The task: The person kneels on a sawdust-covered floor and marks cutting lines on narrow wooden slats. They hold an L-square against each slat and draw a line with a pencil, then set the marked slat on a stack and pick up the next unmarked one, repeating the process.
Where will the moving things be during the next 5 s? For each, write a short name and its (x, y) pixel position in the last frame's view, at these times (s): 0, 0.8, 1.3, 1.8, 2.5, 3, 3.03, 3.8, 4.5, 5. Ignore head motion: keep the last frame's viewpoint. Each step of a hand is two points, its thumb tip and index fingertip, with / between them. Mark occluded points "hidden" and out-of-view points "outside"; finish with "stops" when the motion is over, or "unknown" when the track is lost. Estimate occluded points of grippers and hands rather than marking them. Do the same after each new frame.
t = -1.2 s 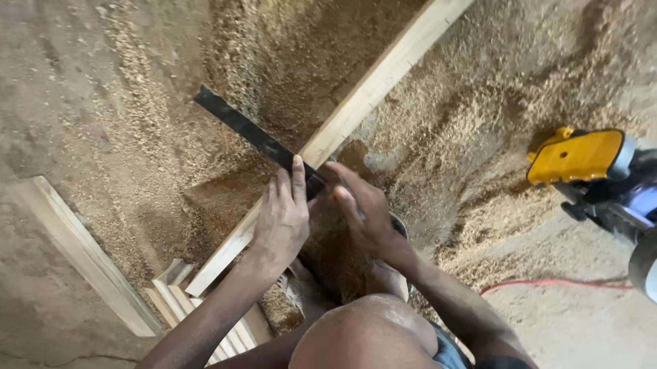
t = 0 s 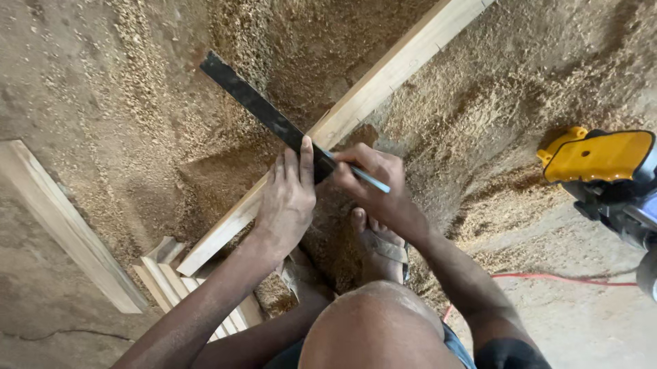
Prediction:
black L-square: (269, 117) (269, 114) (293, 84) (291, 81) (290, 80) (295, 82) (295, 83) (291, 79) (293, 81) (302, 72)
light blue pencil: (361, 173) (349, 177) (377, 157) (377, 158) (377, 158) (397, 142) (393, 138) (384, 138) (421, 160) (386, 150)
long pale wooden slat: (334, 127) (332, 129) (346, 117) (349, 113) (348, 114) (351, 110) (350, 108) (349, 110) (349, 111) (358, 103)
left hand: (300, 185)/(300, 139) (319, 184)/(303, 136) (344, 167)/(332, 110) (347, 165)/(333, 109) (345, 165)/(332, 108) (349, 165)/(327, 110) (348, 165)/(328, 110) (340, 167)/(328, 110) (349, 162)/(330, 110) (355, 157)/(340, 98)
right hand: (341, 167)/(339, 162) (330, 167)/(330, 154) (356, 146)/(353, 132) (358, 145)/(354, 132) (354, 145)/(352, 132) (381, 133)/(379, 126) (377, 132)/(376, 125) (361, 135)/(364, 121) (405, 149)/(395, 141) (364, 138)/(361, 125)

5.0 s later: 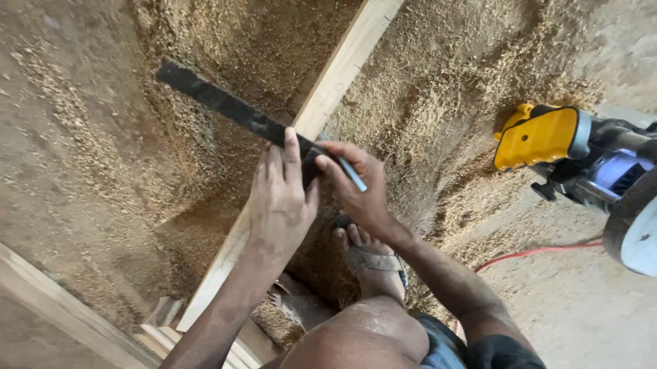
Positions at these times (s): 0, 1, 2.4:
black L-square: (242, 113) (249, 88) (252, 87)
light blue pencil: (346, 166) (355, 143) (356, 143)
long pale wooden slat: (305, 129) (310, 117) (313, 115)
left hand: (317, 179)/(284, 129) (328, 162)/(296, 104) (329, 161)/(297, 102)
right hand: (321, 160)/(316, 147) (333, 138)/(328, 122) (332, 137)/(327, 123)

